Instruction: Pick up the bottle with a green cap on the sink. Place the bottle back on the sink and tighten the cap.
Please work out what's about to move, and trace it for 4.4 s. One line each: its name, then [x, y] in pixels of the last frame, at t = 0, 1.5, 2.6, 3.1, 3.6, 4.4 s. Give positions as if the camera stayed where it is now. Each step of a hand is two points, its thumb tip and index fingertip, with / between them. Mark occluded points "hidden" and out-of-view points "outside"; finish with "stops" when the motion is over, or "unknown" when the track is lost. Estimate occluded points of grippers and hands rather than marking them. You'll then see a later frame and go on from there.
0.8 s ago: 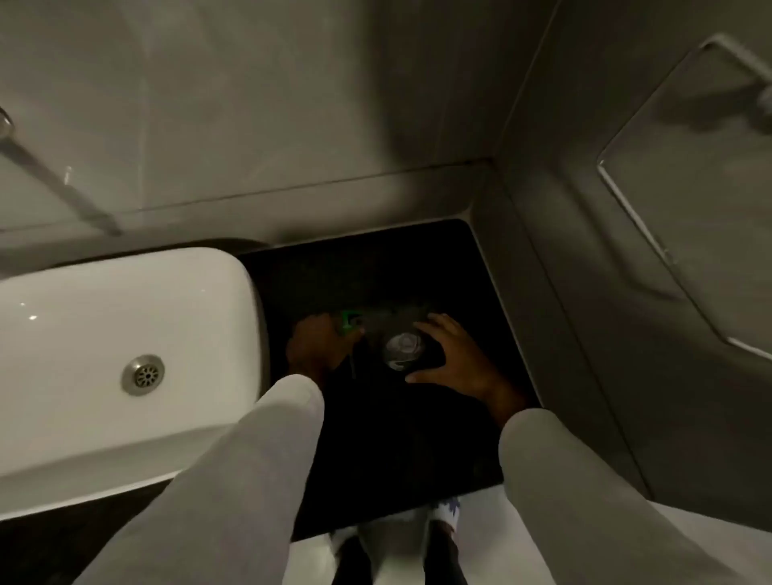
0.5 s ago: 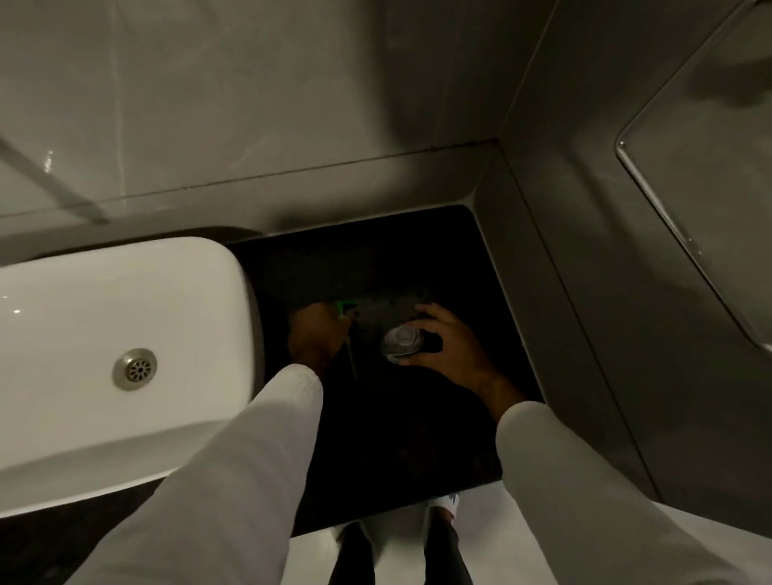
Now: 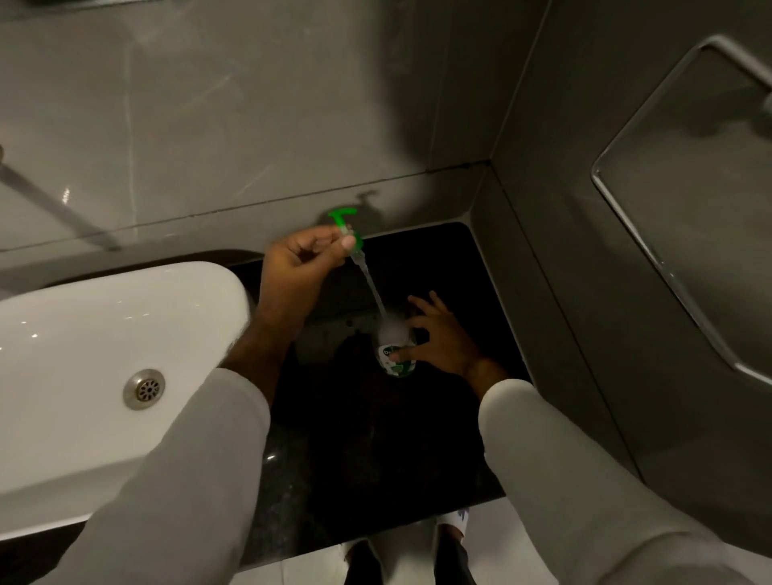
green pump cap with tube: [353, 240] [388, 316] [396, 316] [394, 318] [390, 320] [392, 324]
left hand: [344, 245]/[349, 235] [395, 328]/[383, 303] [402, 329]/[372, 293] [393, 332]/[379, 297] [402, 328]/[393, 308] [392, 305]/[390, 281]

